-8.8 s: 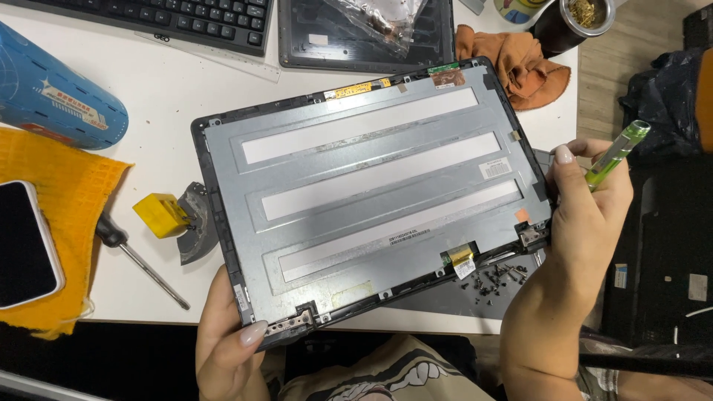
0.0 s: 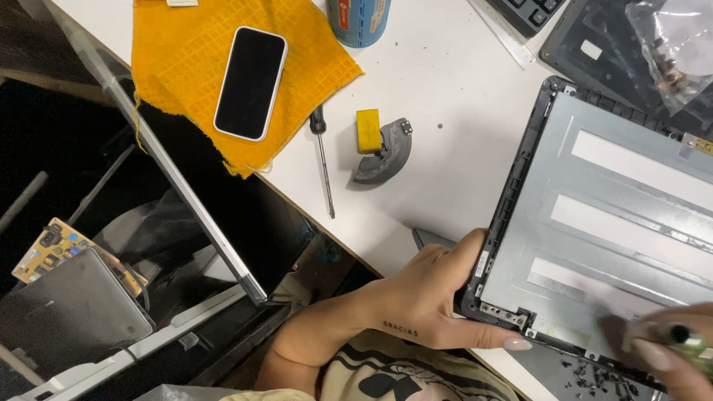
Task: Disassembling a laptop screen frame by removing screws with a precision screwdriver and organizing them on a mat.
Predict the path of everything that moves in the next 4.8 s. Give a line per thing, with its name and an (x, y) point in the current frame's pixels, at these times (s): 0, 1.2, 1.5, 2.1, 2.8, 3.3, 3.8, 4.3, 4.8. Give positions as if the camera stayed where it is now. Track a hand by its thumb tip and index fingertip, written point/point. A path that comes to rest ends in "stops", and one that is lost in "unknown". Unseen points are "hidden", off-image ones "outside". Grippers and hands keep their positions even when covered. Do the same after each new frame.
laptop screen panel with black frame: (624, 234) (618, 245) (622, 241) (625, 240) (621, 237) (616, 237) (608, 237) (601, 238) (610, 242)
green precision screwdriver: (688, 343) (629, 327) (623, 321) (624, 315) (617, 347) (609, 353) (609, 353) (613, 349) (633, 356)
left hand: (514, 344)/(502, 259) (497, 345)/(513, 220) (499, 347)/(516, 228) (500, 346)/(507, 243) (498, 344)/(508, 241) (493, 343)/(509, 234) (492, 343)/(512, 211) (490, 343)/(510, 217) (493, 345)/(502, 248)
right hand: (613, 336)/(598, 354) (667, 312)/(587, 315) (633, 320)/(581, 304) (640, 315)/(584, 299) (658, 363)/(602, 325) (639, 365)/(585, 329) (643, 364)/(588, 326) (655, 366)/(597, 329) outside/(641, 343)

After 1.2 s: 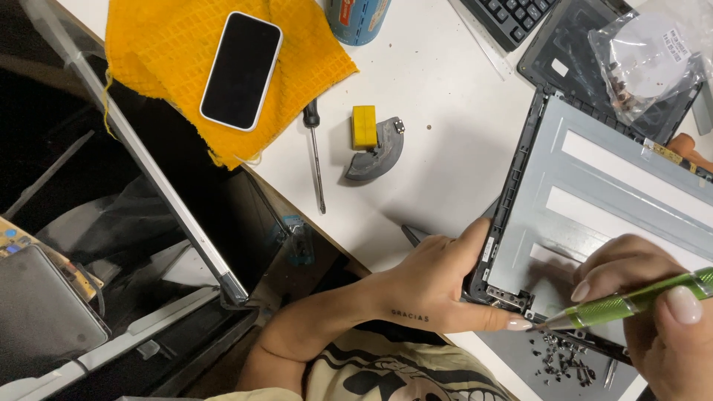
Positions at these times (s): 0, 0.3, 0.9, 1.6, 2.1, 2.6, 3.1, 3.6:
green precision screwdriver: (629, 303) (622, 298) (621, 294) (620, 322) (615, 327) (613, 327) (611, 325) (624, 332)
left hand: (517, 324)/(520, 210) (521, 325)/(522, 217) (519, 325)/(512, 232) (517, 322)/(514, 230) (512, 322)/(515, 224) (515, 321)/(520, 201) (514, 321)/(518, 206) (513, 324)/(507, 237)
right hand: (667, 286)/(588, 296) (632, 297)/(582, 286) (637, 292)/(583, 281) (659, 332)/(602, 304) (645, 334)/(589, 307) (647, 333)/(589, 306) (653, 336)/(594, 309) (699, 362)/(628, 321)

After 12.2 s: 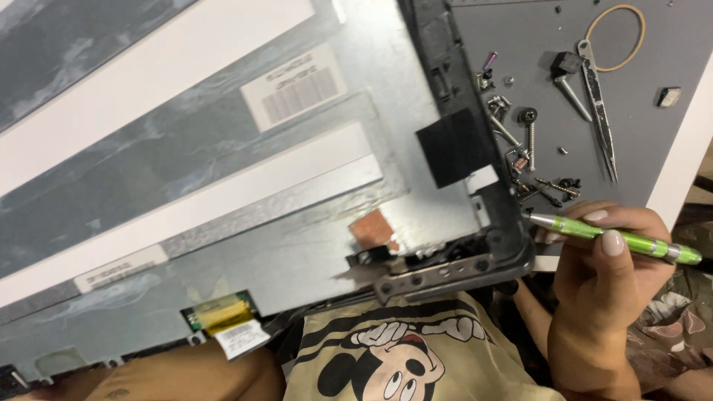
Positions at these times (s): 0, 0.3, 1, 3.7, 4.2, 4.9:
laptop screen panel with black frame: hidden (246, 135) (251, 123) hidden (204, 137) outside
green precision screwdriver: (616, 237) (587, 248) (621, 262) (490, 297) (476, 364) outside
right hand: (603, 234)/(591, 226) (578, 254)/(570, 241) (571, 233)/(585, 231) (462, 276)/(462, 271) (442, 341)/(457, 347) outside

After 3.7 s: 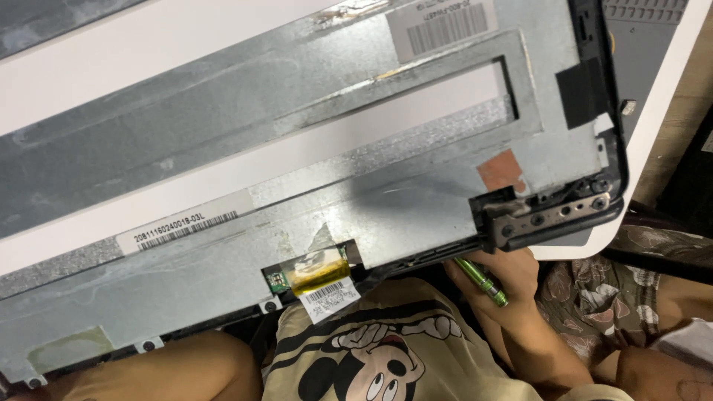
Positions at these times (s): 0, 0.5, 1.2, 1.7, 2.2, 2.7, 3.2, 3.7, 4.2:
laptop screen panel with black frame: hidden (229, 102) hidden outside outside outside outside outside outside
green precision screwdriver: (481, 280) (494, 330) outside (137, 311) (14, 324) (55, 303) (70, 299) (169, 294) (333, 218)
right hand: (453, 262)/(455, 257) (457, 315)/(478, 315) (389, 394)/outside (156, 324)/(143, 283) (42, 341)/(53, 294) (49, 315)/(60, 279) (59, 305)/(60, 275) (114, 306)/(175, 263) (337, 252)/(335, 229)

